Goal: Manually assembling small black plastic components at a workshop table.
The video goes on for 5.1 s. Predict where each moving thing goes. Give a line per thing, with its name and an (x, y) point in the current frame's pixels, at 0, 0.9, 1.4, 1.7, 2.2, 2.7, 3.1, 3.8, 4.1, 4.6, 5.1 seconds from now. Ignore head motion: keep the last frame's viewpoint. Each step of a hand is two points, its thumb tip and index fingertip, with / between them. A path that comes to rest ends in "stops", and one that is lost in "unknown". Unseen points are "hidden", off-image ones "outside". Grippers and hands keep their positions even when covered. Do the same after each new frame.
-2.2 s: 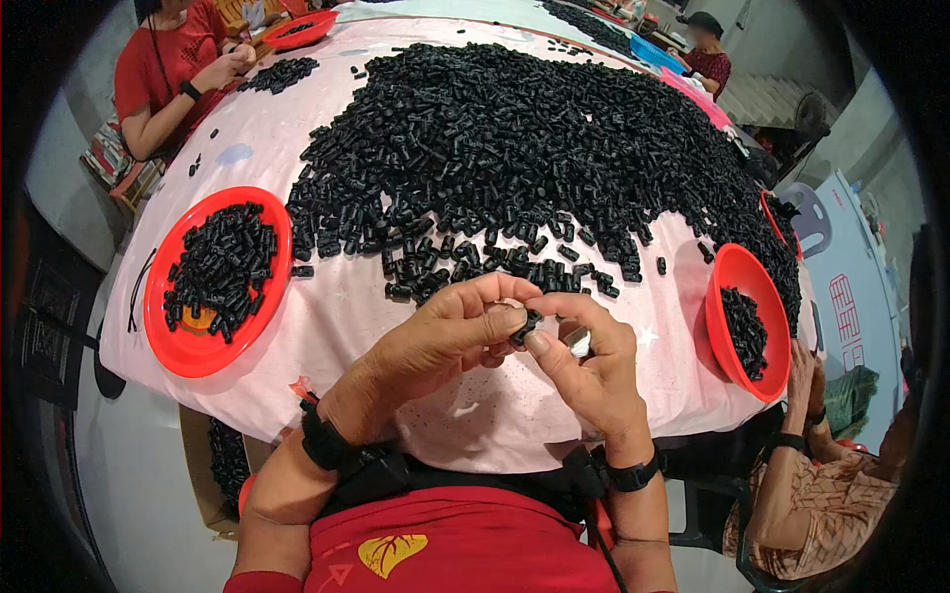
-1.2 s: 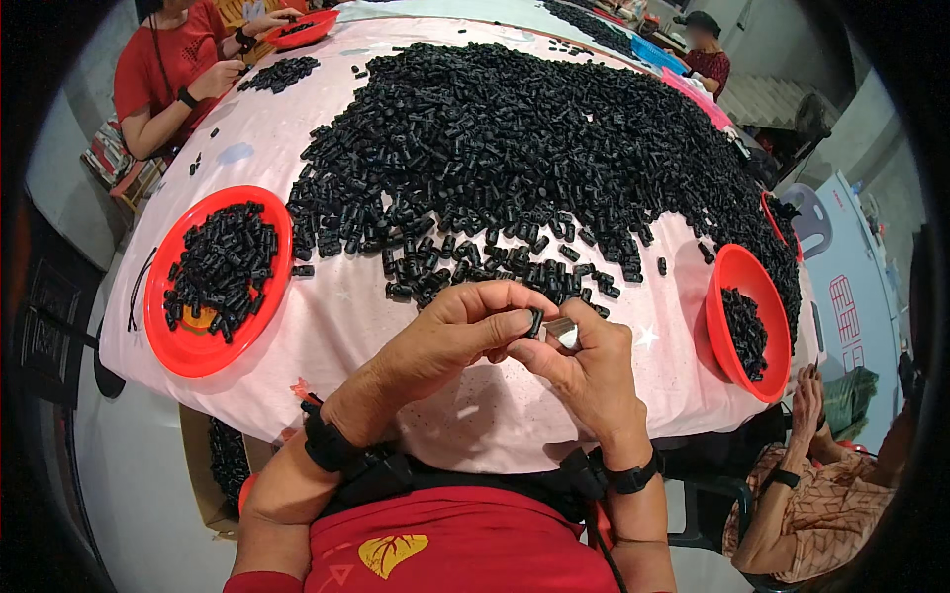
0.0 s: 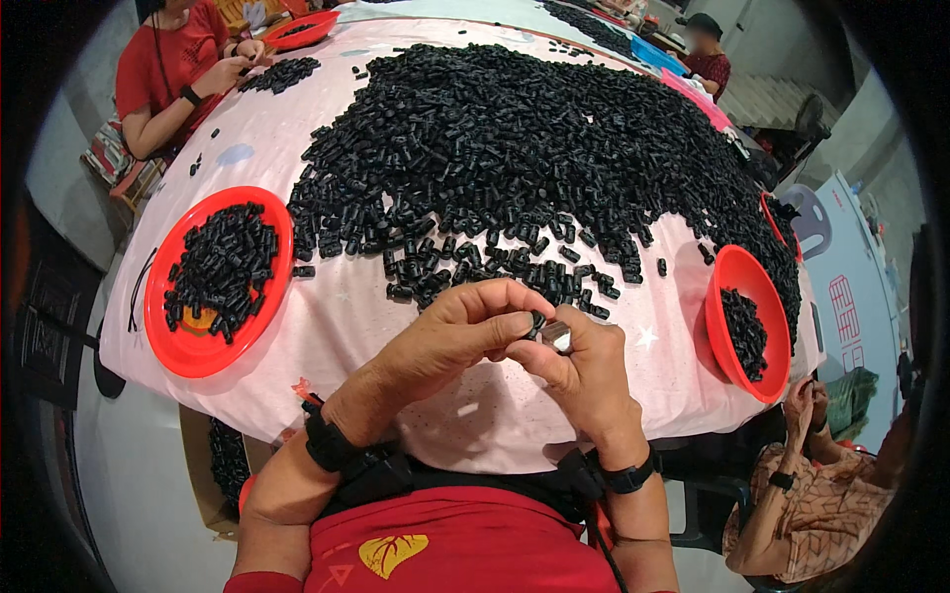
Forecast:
small metal blade tool with white handle: (557, 337) (589, 332) (597, 331) (597, 327) (615, 317) (625, 317) (633, 316) (635, 322) (619, 328) (609, 345) (609, 340)
small black plastic component: (536, 325) (531, 334) (538, 314) (541, 319) hidden hidden hidden hidden (565, 321) (555, 321) (551, 323)
left hand: (528, 322)/(545, 314) (530, 312)/(539, 303) (525, 302)/(534, 303) (530, 319)/(540, 316) (552, 355)/(574, 344) (663, 561)/(718, 532) (606, 553)/(674, 518) (568, 298)/(579, 293) (546, 314)/(560, 313) (539, 327)/(545, 317) (537, 324)/(544, 319)
right hand: (508, 352)/(532, 332) (541, 318)/(541, 303) (553, 312)/(551, 299) (551, 311)/(546, 307) (583, 293)/(577, 298) unknown

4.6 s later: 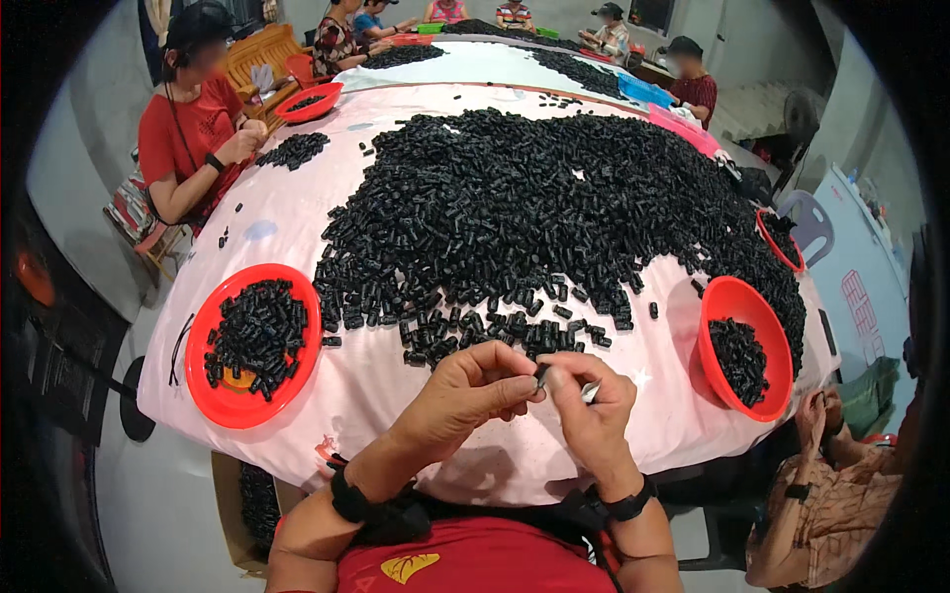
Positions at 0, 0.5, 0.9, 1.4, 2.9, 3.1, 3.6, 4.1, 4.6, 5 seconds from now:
small metal blade tool with white handle: (589, 391) (589, 387) (577, 384) (559, 384) (588, 369) (589, 363) (572, 361) (566, 363) (554, 383) (550, 385)
small black plastic component: hidden hidden hidden hidden hidden hidden hidden (482, 360) (519, 369) (525, 378)
left hand: (526, 382)/(532, 373) (525, 379)/(533, 374) (522, 374)/(540, 366) (525, 375)/(540, 372) (254, 297)/(262, 303) (248, 287)/(265, 279) (478, 368)/(478, 353) (482, 365)/(478, 351) (505, 371)/(520, 357) (516, 373)/(528, 369)
right hand: (550, 371)/(546, 361) (546, 372)/(541, 358) (535, 388)/(553, 381) (512, 405)/(549, 388) (556, 357)/(550, 357) (554, 354)/(555, 342) (542, 360)/(546, 358) (537, 363)/(540, 364) (515, 391)/(530, 378) (509, 401)/(533, 387)

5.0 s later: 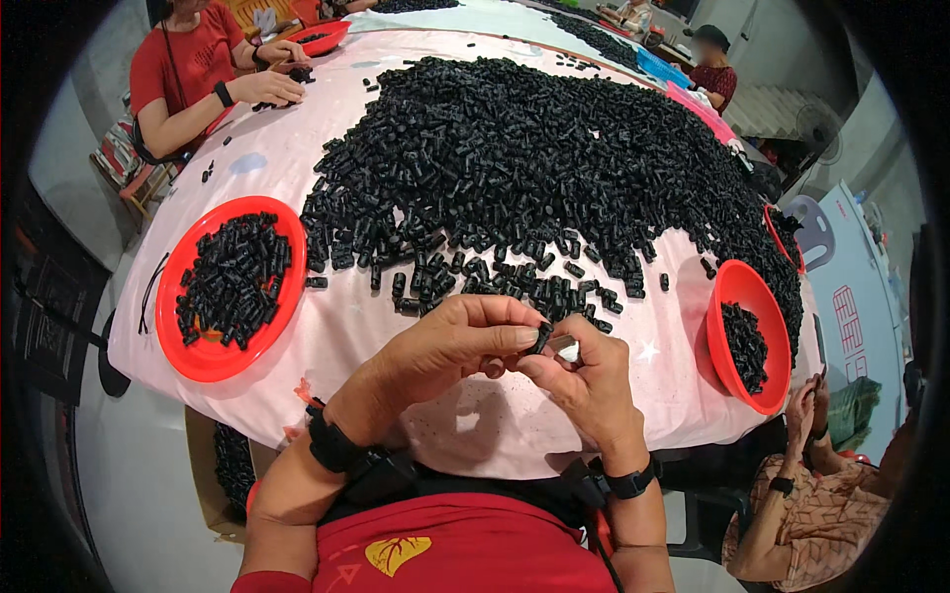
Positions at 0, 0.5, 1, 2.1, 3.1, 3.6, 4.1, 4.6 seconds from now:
small metal blade tool with white handle: (564, 348) (561, 347) (561, 348) (564, 351) (585, 351) (585, 354) (565, 348) (561, 348)
right hand: (519, 363)/(543, 349) (514, 364)/(552, 351) (513, 367)/(553, 356) (513, 365)/(552, 354) (542, 341)/(551, 320) (532, 350)/(554, 336) (516, 366)/(547, 349) (514, 363)/(545, 349)

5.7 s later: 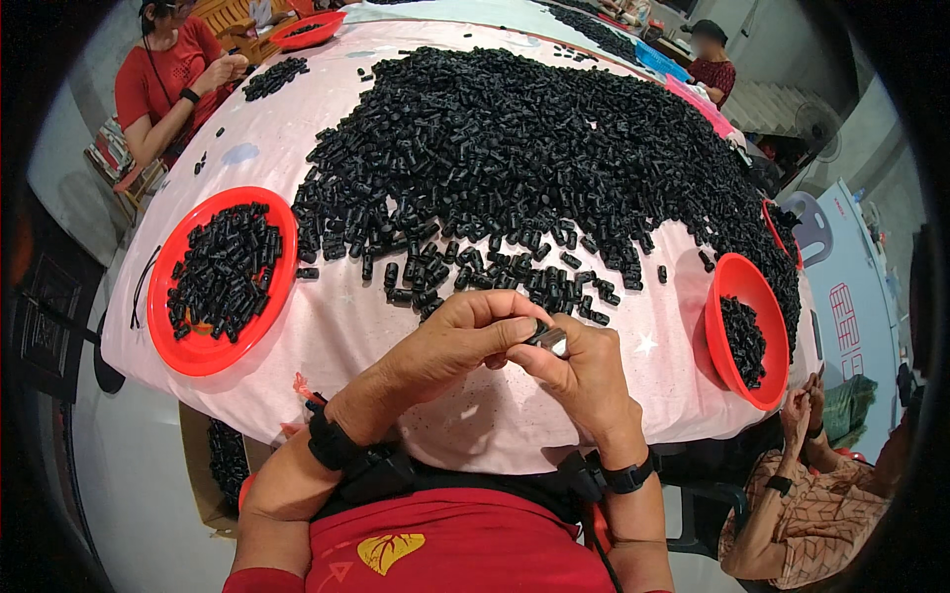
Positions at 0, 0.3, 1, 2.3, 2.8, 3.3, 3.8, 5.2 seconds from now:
small metal blade tool with white handle: (552, 339) (552, 343) (572, 348) (603, 342) (598, 339) (564, 336) (565, 338) (573, 337)
left hand: (534, 323)/(549, 329) (531, 321)/(545, 325) (526, 309)/(540, 307) (524, 319)/(537, 313) (525, 318)/(542, 308) (527, 326)/(542, 317) (531, 325)/(543, 318) (525, 319)/(537, 313)
right hand: (508, 356)/(538, 347) (505, 356)/(535, 347) (522, 340)/(546, 323) (553, 328)/(555, 309) (548, 332)/(562, 322) (516, 352)/(556, 343) (515, 353)/(559, 346) (525, 342)/(551, 335)

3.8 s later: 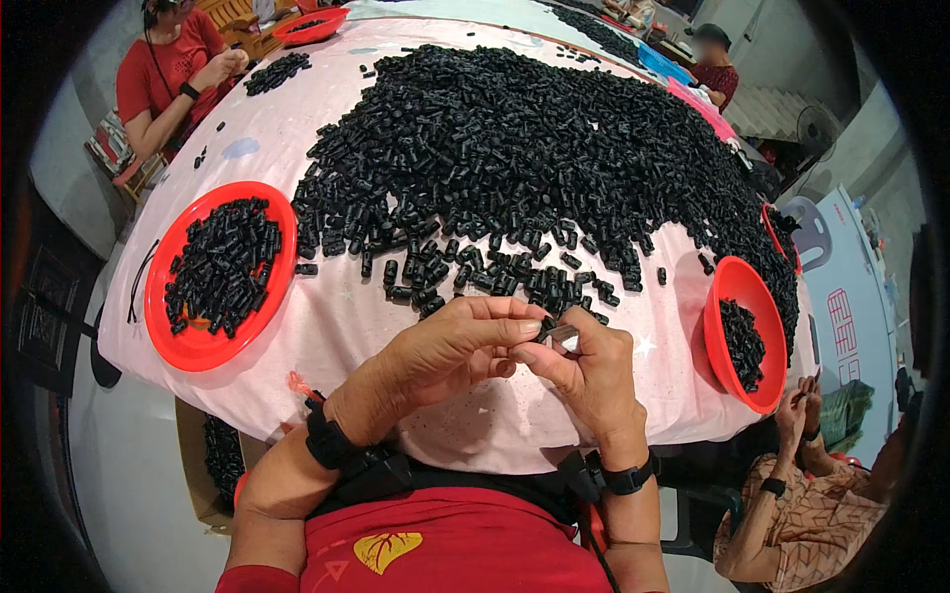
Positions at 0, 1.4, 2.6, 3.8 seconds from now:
right hand: (514, 353)/(558, 346) (524, 342)/(550, 335) (513, 346)/(540, 333) (512, 348)/(542, 336)

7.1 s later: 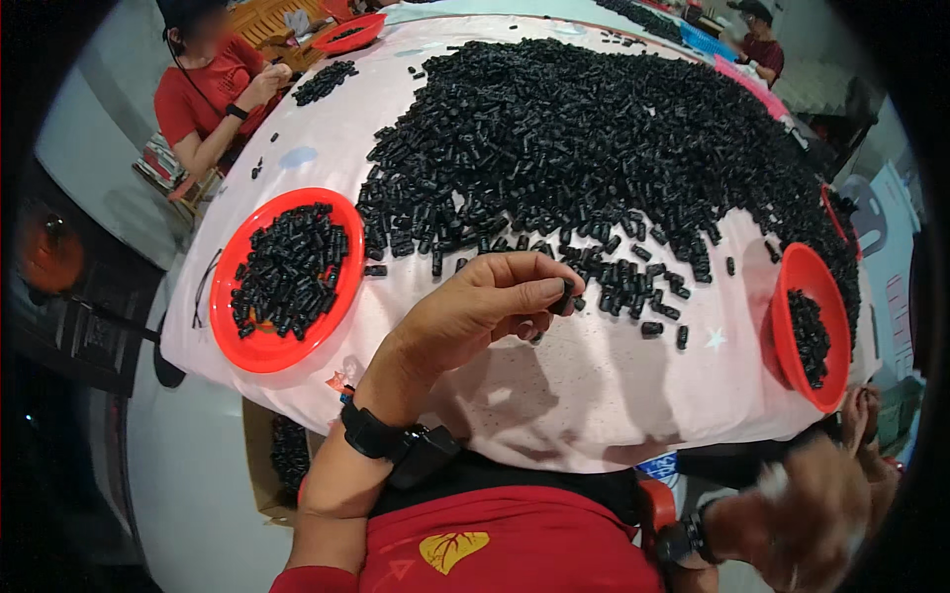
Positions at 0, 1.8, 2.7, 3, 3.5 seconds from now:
small metal blade tool with white handle: (772, 482) (620, 333) (632, 345) (632, 347) (655, 340)
small black plastic component: (564, 298) (600, 327) (598, 308) (592, 313) (604, 312)
left hand: (559, 287)/(578, 288) (592, 315)/(617, 314) (583, 297)/(604, 292) (580, 289)/(599, 294) (585, 309)/(598, 297)

